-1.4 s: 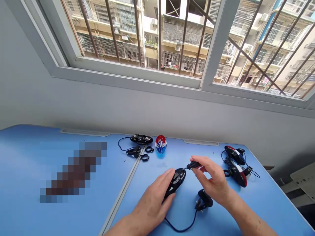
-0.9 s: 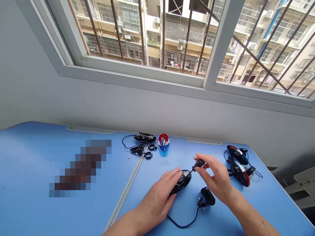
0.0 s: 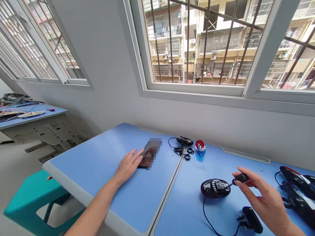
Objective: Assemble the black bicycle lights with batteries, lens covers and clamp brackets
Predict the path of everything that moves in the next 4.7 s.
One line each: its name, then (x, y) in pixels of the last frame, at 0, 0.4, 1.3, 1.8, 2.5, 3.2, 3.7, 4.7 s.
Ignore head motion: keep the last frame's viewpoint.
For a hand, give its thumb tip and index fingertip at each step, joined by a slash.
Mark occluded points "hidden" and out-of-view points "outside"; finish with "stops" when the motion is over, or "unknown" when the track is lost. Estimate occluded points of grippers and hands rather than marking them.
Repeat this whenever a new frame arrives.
left hand: (140, 154)/(143, 149) (142, 155)/(144, 151) (141, 155)/(144, 154) (140, 157)/(144, 157) (145, 156)/(148, 151) (144, 157)/(148, 154) (144, 158)/(148, 157) (218, 195)/(217, 170)

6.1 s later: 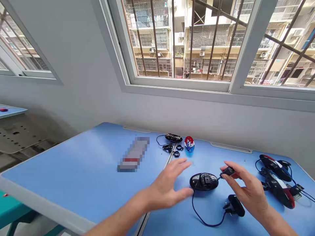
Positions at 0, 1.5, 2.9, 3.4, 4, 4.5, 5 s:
small black screwdriver: (226, 172) (229, 169) (226, 170) (232, 168) (228, 170) stops
left hand: (187, 187)/(190, 163) (198, 186)/(209, 173) (199, 187)/(211, 176) stops
right hand: (227, 174)/(224, 163) (232, 172)/(228, 159) (231, 176)/(226, 159) (235, 173)/(234, 158) (231, 173)/(229, 160) stops

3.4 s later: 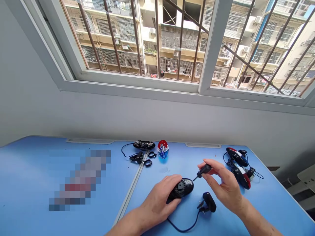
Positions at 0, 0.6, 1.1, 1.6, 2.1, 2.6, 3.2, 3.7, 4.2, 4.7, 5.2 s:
small black screwdriver: (203, 171) (200, 173) (200, 174) (199, 174) (199, 172) (200, 173) (200, 174) (199, 174) (200, 174) (199, 176) (197, 178)
right hand: (206, 174)/(204, 161) (203, 176)/(199, 164) (202, 177)/(199, 164) (201, 176)/(198, 165) (205, 175)/(199, 163) (202, 175)/(199, 165) (200, 177)/(198, 167) (203, 177)/(198, 164) (202, 177)/(197, 166) (201, 178)/(198, 169) (202, 181)/(195, 169)

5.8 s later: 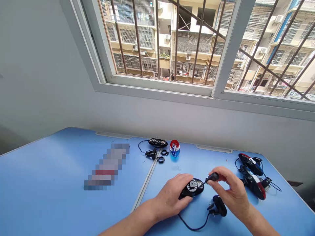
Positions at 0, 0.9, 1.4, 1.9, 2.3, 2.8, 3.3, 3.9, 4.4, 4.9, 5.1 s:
right hand: (212, 180)/(211, 173) (210, 181)/(209, 172) (217, 180)/(209, 164) (211, 175)/(210, 164) (219, 176)/(211, 161) (212, 176)/(210, 165) (217, 178)/(210, 169) (219, 177)/(211, 161) (214, 175)/(215, 174) (221, 177)/(211, 164) (217, 176)/(213, 170)

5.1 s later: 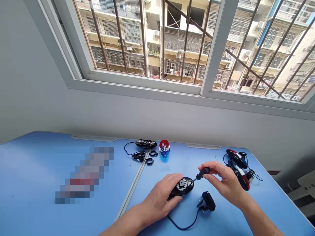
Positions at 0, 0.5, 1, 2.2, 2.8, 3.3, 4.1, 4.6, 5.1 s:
black oval bicycle light with wired switch: (182, 187) (182, 187) (182, 188) (182, 187) (182, 188) (181, 188) (180, 185) (185, 191) (184, 197)
left hand: (176, 197)/(186, 179) (176, 197)/(186, 179) (176, 198)/(186, 179) (176, 197)/(187, 181) (176, 197)/(187, 180) (176, 197)/(187, 181) (172, 195)/(179, 173) (174, 214)/(186, 182) (170, 203)/(179, 195)
right hand: (205, 174)/(201, 168) (206, 175)/(198, 163) (201, 176)/(202, 175) (201, 175)/(199, 167) (207, 176)/(199, 167) (201, 175)/(201, 175) (206, 165)/(208, 168) (201, 170)/(200, 168) (199, 172)/(198, 169)

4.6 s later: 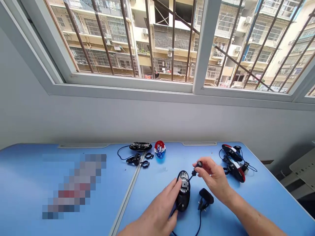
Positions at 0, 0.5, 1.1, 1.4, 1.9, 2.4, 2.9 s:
small black screwdriver: (196, 169) (195, 170) (197, 167) (202, 168) (199, 173) (199, 174) (198, 176)
left hand: (173, 215)/(183, 182) (168, 204)/(177, 195) (174, 205)/(185, 186) (171, 202)/(176, 190) (173, 202)/(179, 186) stops
right hand: (197, 168)/(196, 166) (195, 171)/(194, 167) (197, 168)/(197, 165) (204, 166)/(204, 164) (201, 173)/(198, 170) (199, 175)/(197, 172) (199, 179)/(196, 173)

